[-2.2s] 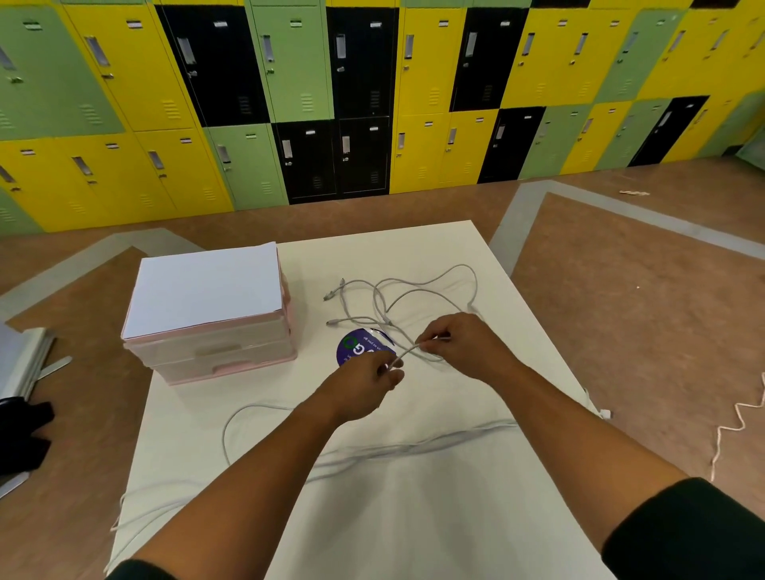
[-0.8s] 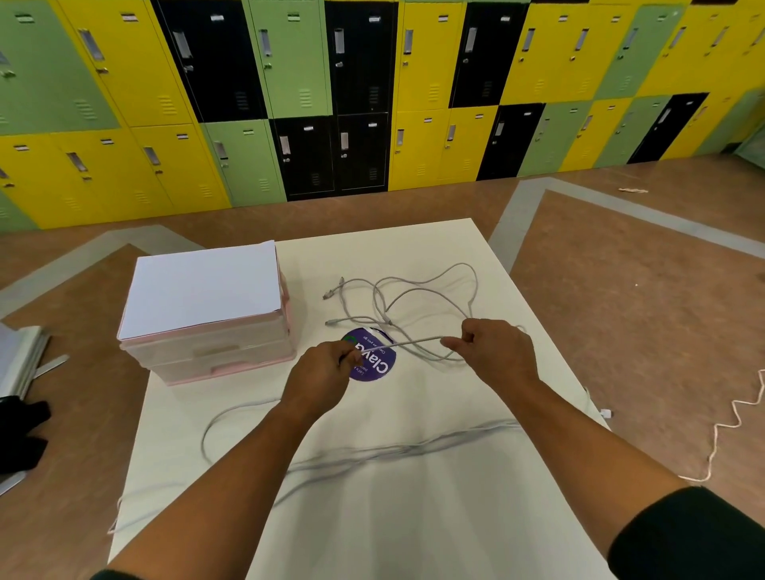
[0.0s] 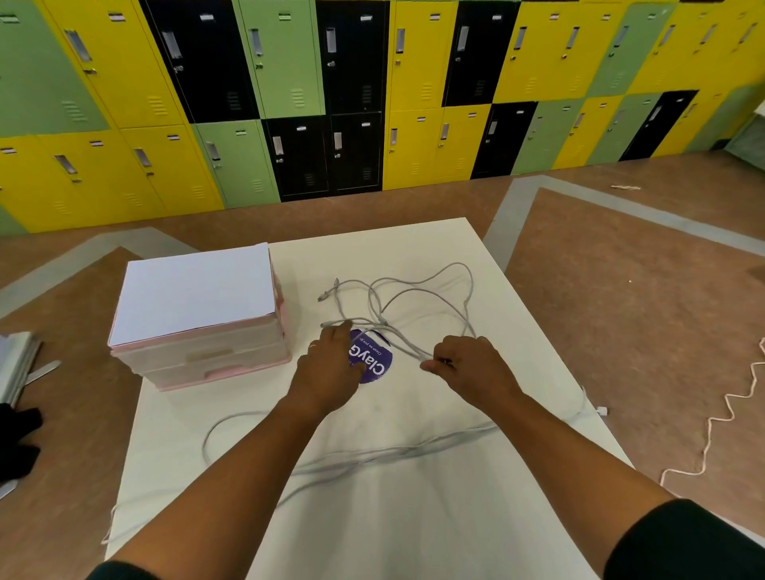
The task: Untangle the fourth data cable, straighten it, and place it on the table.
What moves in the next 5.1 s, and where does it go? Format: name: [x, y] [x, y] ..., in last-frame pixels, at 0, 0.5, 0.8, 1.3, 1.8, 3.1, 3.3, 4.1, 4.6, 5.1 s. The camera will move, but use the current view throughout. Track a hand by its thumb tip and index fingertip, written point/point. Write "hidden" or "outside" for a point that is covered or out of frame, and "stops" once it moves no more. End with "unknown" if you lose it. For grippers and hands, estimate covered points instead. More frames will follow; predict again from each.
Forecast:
gray data cable: [388, 348] [395, 355] [398, 353] [400, 359] [400, 370] [401, 369] [404, 371] [426, 393] [443, 424] [444, 424]
left hand: [364, 365]/[351, 325] [389, 351]/[392, 361] [379, 350]/[382, 362] [380, 353]/[383, 355] [381, 368]/[379, 374] [377, 368]/[375, 372] [375, 365]/[367, 378] [410, 390]/[412, 400] [435, 422]/[436, 425] [439, 424]/[437, 423]
right hand: [422, 358]/[446, 368] [429, 348]/[421, 351] [448, 347]/[445, 353] [462, 371]/[458, 374] [478, 373]/[482, 380] [484, 380]/[480, 387] [484, 380]/[489, 388] [575, 397]/[548, 381] [593, 422]/[583, 415] [473, 423]/[455, 396]

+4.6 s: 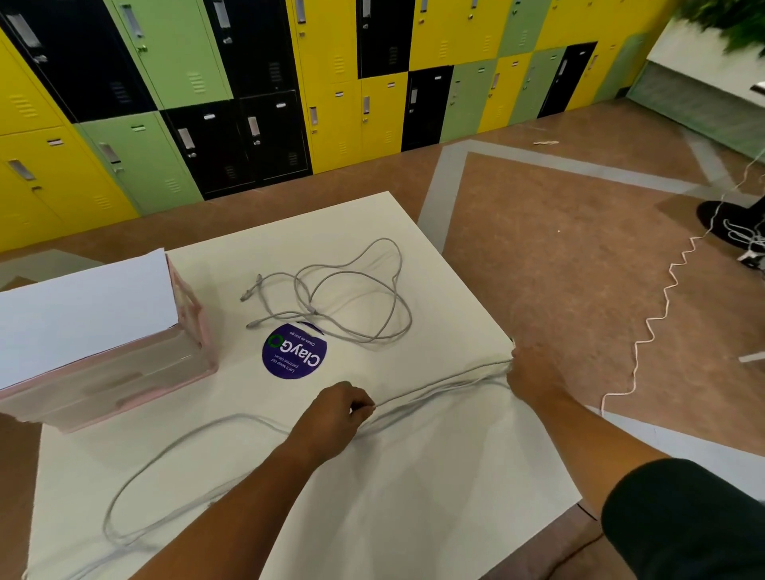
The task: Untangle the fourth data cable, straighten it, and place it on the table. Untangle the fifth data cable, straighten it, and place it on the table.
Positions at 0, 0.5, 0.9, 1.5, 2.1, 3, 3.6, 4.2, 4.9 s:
gray data cable: [382, 403] [380, 403] [352, 412] [311, 439] [270, 437] [276, 460] [276, 463] hidden hidden
gray data cable: [400, 259] [400, 259] [400, 259] [400, 259] [400, 259] [400, 259] [400, 259] [400, 259] [364, 267]
left hand: [370, 403]/[372, 405] [374, 404]/[374, 403] [330, 417]/[330, 421] [269, 443]/[269, 451] [208, 465]/[212, 472] [93, 522]/[96, 529] [91, 516]/[107, 505] [300, 376]/[307, 360] [306, 334]/[313, 348]
right hand: [522, 371]/[514, 365] [407, 396]/[388, 374] [412, 394]/[411, 400] [369, 412]/[361, 396] [291, 428]/[293, 432] [288, 448]/[291, 452] [284, 457]/[286, 456] [383, 337]/[367, 320] [360, 259]/[357, 261]

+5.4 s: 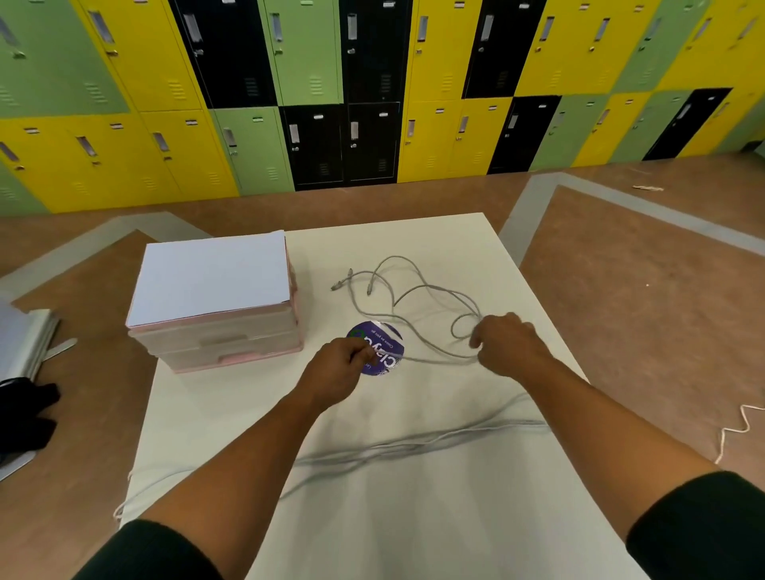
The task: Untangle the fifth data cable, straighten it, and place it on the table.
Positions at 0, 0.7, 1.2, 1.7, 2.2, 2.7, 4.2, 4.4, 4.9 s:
gray data cable: [476, 325] [496, 353] [502, 356] [491, 352] [488, 347] [487, 349] [455, 351] [424, 361] [430, 353]
left hand: [368, 347]/[374, 366] [369, 372]/[372, 389] [373, 374]/[375, 381] [359, 388]/[358, 396] [364, 386]/[363, 401] [342, 378]/[342, 399] [380, 376]/[378, 382] [357, 372]/[355, 386] [349, 370]/[347, 384]
right hand: [488, 344]/[475, 339] [380, 374]/[377, 385] [380, 378]/[396, 388] [399, 382]/[401, 386] [395, 379]/[398, 385] [428, 380]/[427, 386] [395, 365]/[394, 366] [427, 357]/[426, 360] [452, 352]/[451, 355]

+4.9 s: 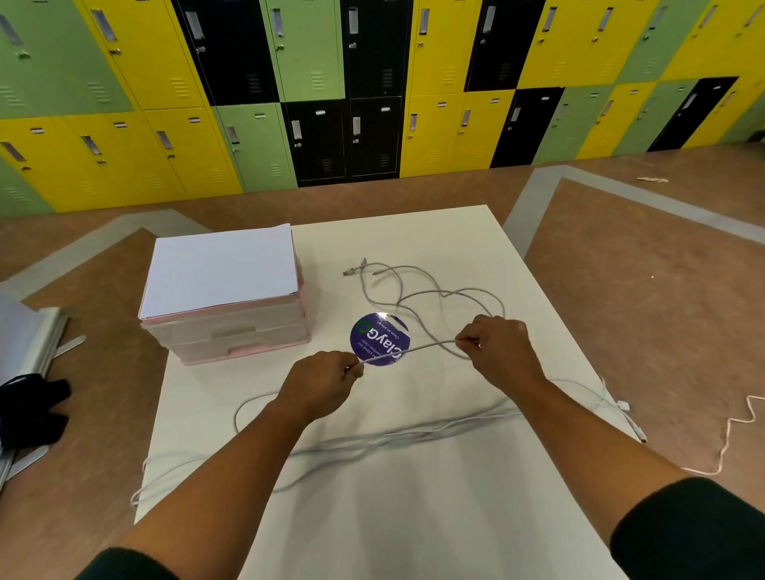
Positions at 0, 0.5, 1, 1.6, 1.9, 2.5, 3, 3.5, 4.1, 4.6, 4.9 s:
gray data cable: [436, 343] [414, 359] [413, 347] [415, 336] [416, 329] [411, 347] [418, 359] [421, 357] [420, 343] stops
left hand: [357, 359]/[355, 373] [405, 357]/[406, 359] [395, 343]/[394, 346] [367, 340]/[365, 345] [371, 347]/[370, 352] [350, 362]/[361, 357] [399, 371]/[399, 341] [406, 355]/[408, 359] [396, 350]/[396, 347] [381, 342]/[378, 350] [375, 349]/[378, 352]
right hand: [459, 341]/[458, 344] [421, 358]/[421, 358] [425, 340]/[434, 343] [498, 327]/[490, 330] [501, 290]/[492, 280] [480, 353]/[480, 350] [446, 359]/[451, 368] [444, 349]/[459, 358] [475, 319]/[494, 340] [480, 336]/[486, 347] [481, 343]/[479, 351]

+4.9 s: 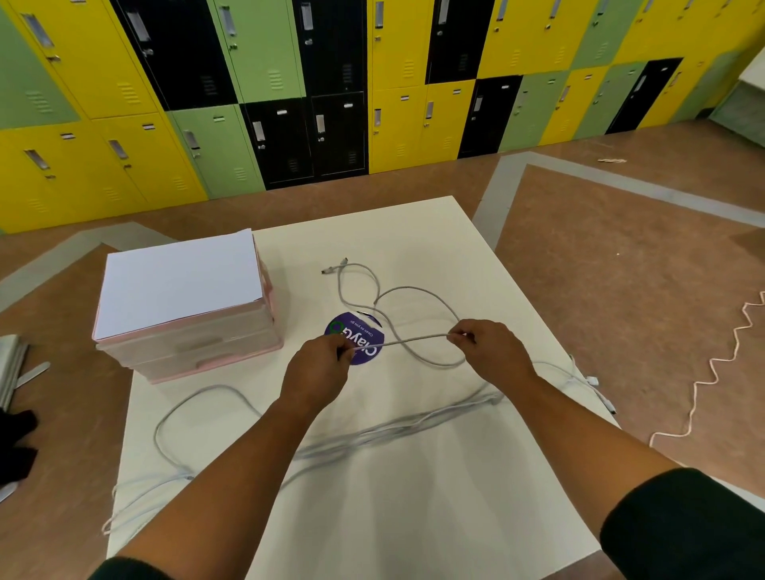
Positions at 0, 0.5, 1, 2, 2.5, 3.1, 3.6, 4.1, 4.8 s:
gray data cable: [388, 343] [390, 354] [420, 345] [437, 383] [442, 385] [406, 383] [368, 398] [339, 408] [319, 416]
left hand: [347, 349]/[349, 352] [382, 378]/[368, 337] [414, 344]/[417, 352] [430, 377]/[429, 384] [429, 379]/[430, 388] [370, 385]/[372, 395] [349, 397]/[346, 406] [315, 404]/[316, 410] [261, 413]/[262, 419]
right hand: [451, 333]/[450, 341] [422, 342]/[421, 347] [437, 342]/[447, 352] [579, 362]/[560, 362] [466, 369]/[451, 367] [474, 382]/[462, 385] [386, 395]/[386, 401] [354, 411]/[343, 404] [337, 416]/[331, 421]

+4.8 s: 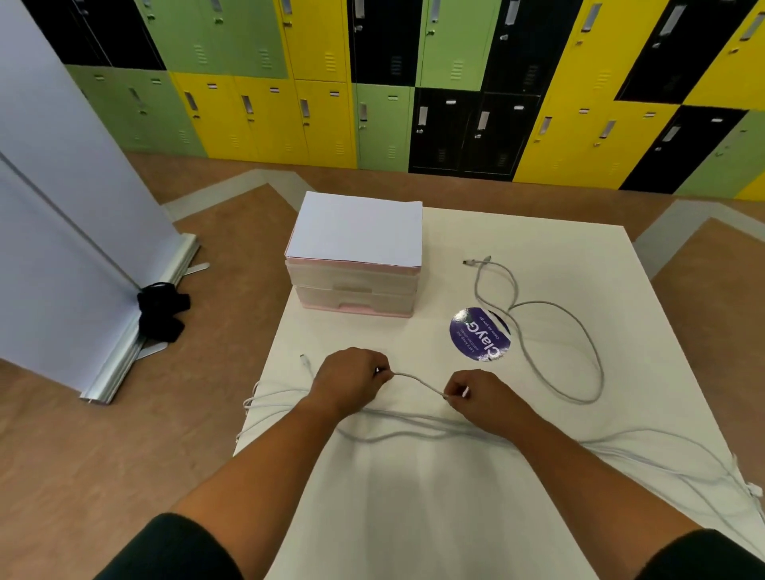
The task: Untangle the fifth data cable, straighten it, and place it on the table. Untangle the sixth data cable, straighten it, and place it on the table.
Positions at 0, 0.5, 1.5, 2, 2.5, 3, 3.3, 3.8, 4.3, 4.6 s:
gray data cable: [438, 391] [407, 394] hidden hidden hidden hidden hidden hidden hidden hidden
gray data cable: [601, 373] [601, 373] [601, 373] [601, 373] [590, 359] [577, 354] [618, 403] [620, 410] [630, 411] [616, 410]
left hand: [390, 367]/[387, 372] [365, 373]/[351, 375] [391, 375]/[390, 374] [495, 360]/[504, 344] [497, 361]/[503, 360] [467, 341]/[466, 354] [488, 347]/[486, 353] [467, 349]/[470, 363] [472, 358]/[469, 374] [448, 350]/[449, 368]
right hand: [454, 398]/[446, 401] [417, 398]/[419, 404] [439, 383]/[438, 389] [533, 374]/[535, 355] [541, 357]/[534, 356] [591, 355]/[580, 357] [509, 346]/[501, 336] [488, 348]/[481, 358] [482, 360]/[478, 372] [495, 361]/[489, 372]

